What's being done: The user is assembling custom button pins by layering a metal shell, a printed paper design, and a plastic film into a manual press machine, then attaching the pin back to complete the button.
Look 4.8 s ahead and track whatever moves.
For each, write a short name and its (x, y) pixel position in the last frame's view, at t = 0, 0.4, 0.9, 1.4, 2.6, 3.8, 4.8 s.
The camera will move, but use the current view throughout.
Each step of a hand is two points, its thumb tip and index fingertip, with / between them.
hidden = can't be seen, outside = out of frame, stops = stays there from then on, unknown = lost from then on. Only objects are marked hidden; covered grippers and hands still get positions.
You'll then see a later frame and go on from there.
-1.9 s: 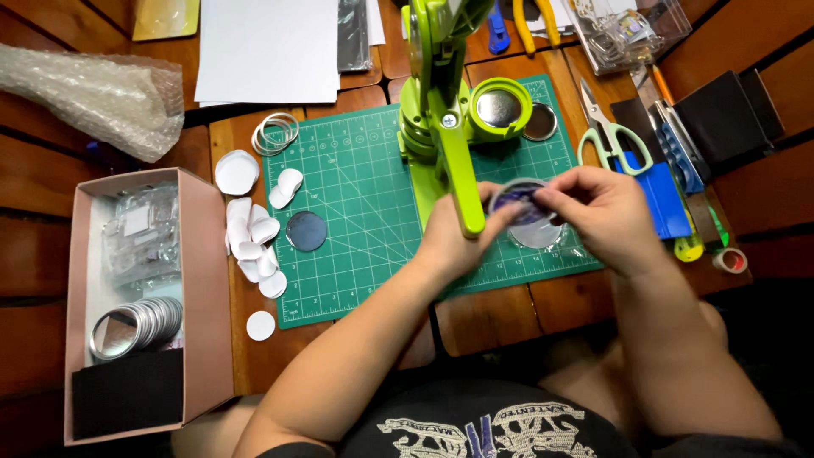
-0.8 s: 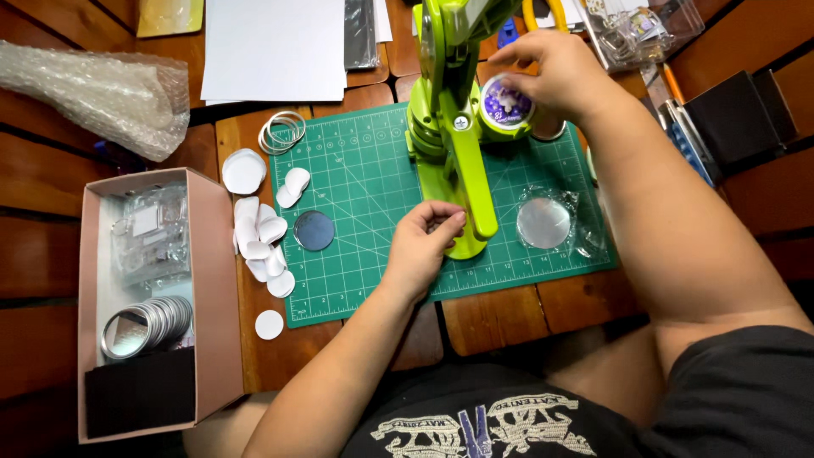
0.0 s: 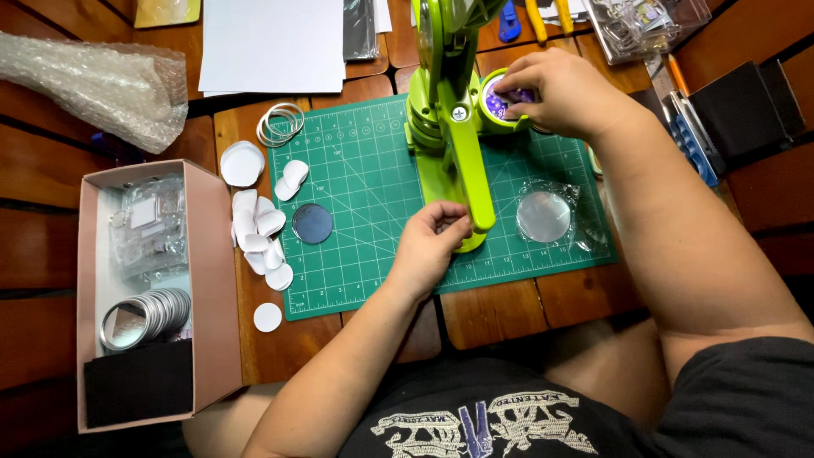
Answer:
plastic bag of clear film discs: (546, 216) (546, 216) (561, 207) (565, 207) (548, 203) (548, 188) (549, 190)
left hand: (472, 220)/(470, 215) (507, 221)/(504, 211) (554, 224)/(558, 157) (552, 206)/(549, 196) (543, 199)/(552, 188) (539, 189)/(546, 175) (535, 188)/(544, 178)
right hand: (508, 116)/(497, 89) (605, 151)/(610, 125) (601, 201)/(592, 194) (592, 197)/(591, 176) (564, 185)/(568, 184) (572, 172)/(574, 161) (585, 154)/(582, 145)

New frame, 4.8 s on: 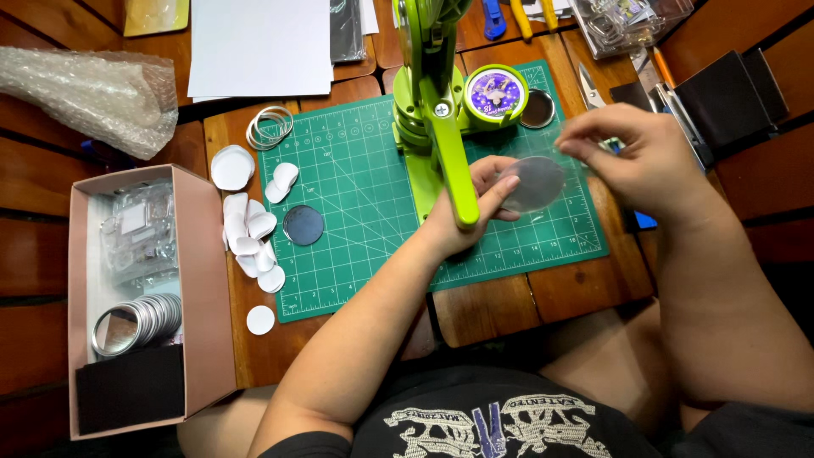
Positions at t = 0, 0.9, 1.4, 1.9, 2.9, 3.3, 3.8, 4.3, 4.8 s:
plastic bag of clear film discs: (532, 183) (527, 193) (535, 204) (522, 216) (679, 163) (674, 178) (680, 181) stops
single clear film disc: hidden hidden hidden (510, 191) (586, 197) (584, 189) (580, 194) (564, 187) (570, 181)
left hand: (517, 181)/(526, 171) (515, 173)/(522, 175) (531, 186)/(541, 185) (526, 172)/(527, 178) (604, 216)/(582, 183) (596, 217)/(581, 174) (582, 214)/(574, 183) (564, 214)/(556, 168) (566, 177)/(561, 176)
right hand: (564, 145)/(561, 137) (619, 163)/(623, 133) (561, 189)/(558, 193) (537, 208)/(542, 193) (710, 160)/(733, 145) (647, 176)/(654, 167) (586, 198)/(594, 177) (568, 193)/(585, 168) (577, 173)/(586, 160)

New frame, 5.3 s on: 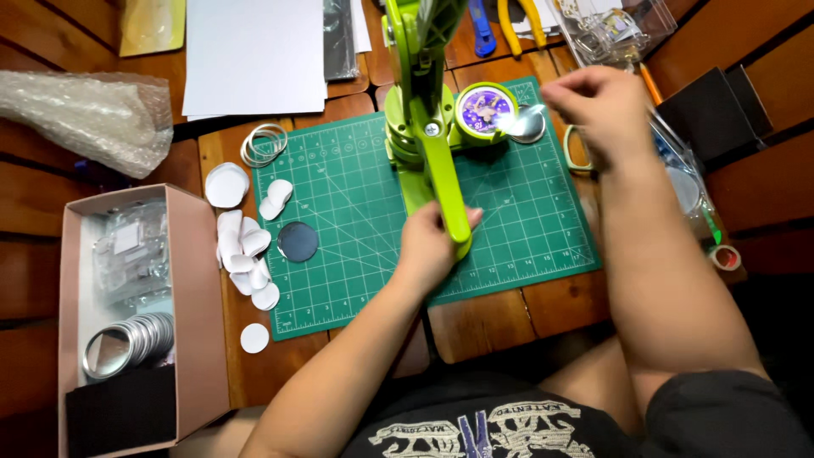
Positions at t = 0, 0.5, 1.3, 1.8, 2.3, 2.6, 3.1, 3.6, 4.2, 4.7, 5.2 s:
single clear film disc: (524, 122) (487, 109) (485, 107) hidden hidden hidden hidden hidden hidden hidden hidden
green button press machine: (426, 129) (426, 129) (427, 128) (426, 130) (421, 128) (419, 131) (422, 131) (407, 138) (419, 133) (416, 131) (339, 147)
left hand: (482, 212)/(472, 218) (463, 230)/(455, 226) (462, 230)/(457, 224) (461, 229)/(458, 222) (378, 162)/(368, 159) (415, 152)/(387, 81) (412, 149)/(397, 79) (421, 165)/(389, 78) (408, 158)/(392, 89) (387, 142)/(381, 94) (367, 143)/(361, 143)
right hand: (545, 91)/(550, 86) (497, 104)/(508, 79) (516, 91)/(510, 94) (465, 118)/(454, 107) (470, 119)/(460, 104) (505, 77)/(495, 58) (544, 10)/outside outside (555, 1)/outside unknown

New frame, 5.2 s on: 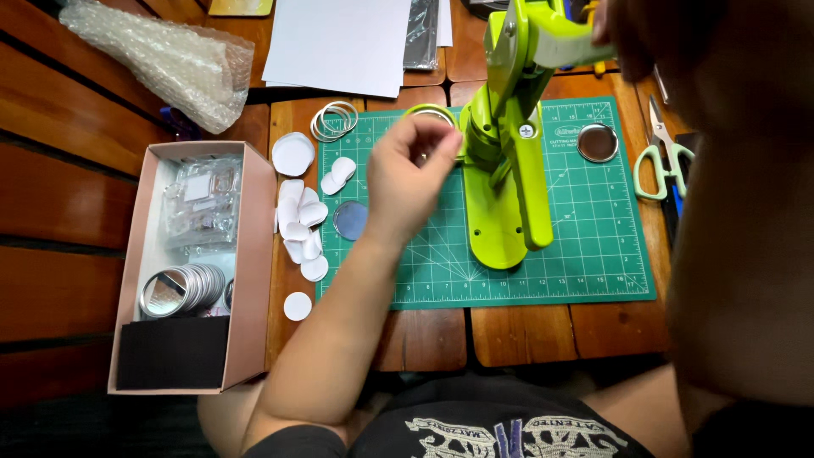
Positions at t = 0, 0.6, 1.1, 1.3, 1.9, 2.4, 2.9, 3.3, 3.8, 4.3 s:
green button press machine: (505, 131) (513, 127) (513, 117) (509, 121) (501, 114) (507, 119) stops
left hand: (460, 137)/(453, 135) (528, 112)/(552, 165) (568, 92)/(580, 143) (570, 101)/(585, 138) (557, 110)/(582, 149) (581, 125)/(593, 156) (577, 142)/(559, 170) (577, 141)/(554, 176) (575, 139)/(556, 175) (576, 137)/(548, 174)
right hand: outside/(675, 58) (701, 49)/(643, 37) (662, 129)/(613, 131) (646, 145)/(609, 161) (605, 182)/(582, 189) (588, 218)/(564, 218) (558, 245)/(554, 249) (564, 242)/(562, 251) (566, 235)/(561, 243) (566, 231)/(567, 244)

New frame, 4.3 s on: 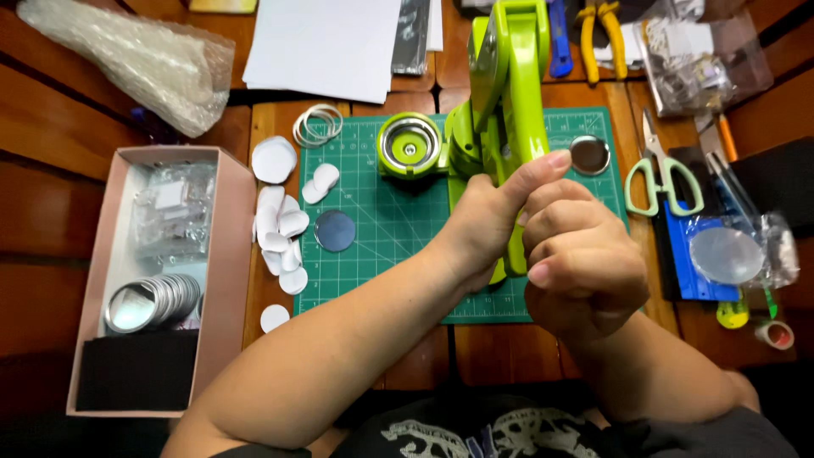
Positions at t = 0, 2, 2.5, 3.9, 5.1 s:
thin metal ring: hidden hidden (314, 117) (403, 136) (406, 136)
left hand: (563, 157)/(533, 195) (350, 246)/(325, 222) (306, 134)/(316, 141) (404, 153)/(401, 120) (403, 152)/(392, 155)
right hand: (548, 268)/(549, 278) (636, 156)/(625, 149) (524, 231)/(529, 211) (508, 245)/(512, 220) (502, 234)/(510, 229)

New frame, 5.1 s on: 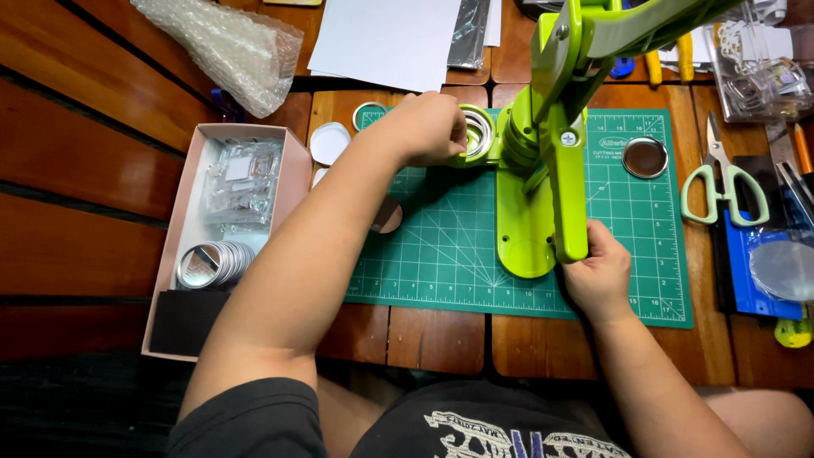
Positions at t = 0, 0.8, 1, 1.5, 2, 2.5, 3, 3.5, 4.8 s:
thin metal ring: (468, 132) (385, 76) (370, 105) hidden hidden hidden hidden hidden hidden
thin metal ring: hidden hidden hidden (405, 79) (471, 134) (468, 133) (461, 133) stops
small white round pad: hidden (326, 291) hidden hidden hidden hidden hidden hidden (422, 203)
left hand: (463, 148)/(452, 150) (388, 90)/(385, 102) (374, 110)/(371, 123) (402, 95)/(401, 101) (463, 143)/(458, 143) (468, 153)/(468, 121) (441, 112)/(431, 81) (332, 257)/(323, 248) (417, 206)/(414, 204)
right hand: (556, 235)/(565, 231) (560, 240)/(568, 223) (558, 237)/(568, 228) (557, 237)/(563, 231) (557, 238)/(564, 237) (557, 239)/(564, 238) (564, 240)/(570, 228) (450, 257)/(446, 249) (418, 224)/(427, 185)

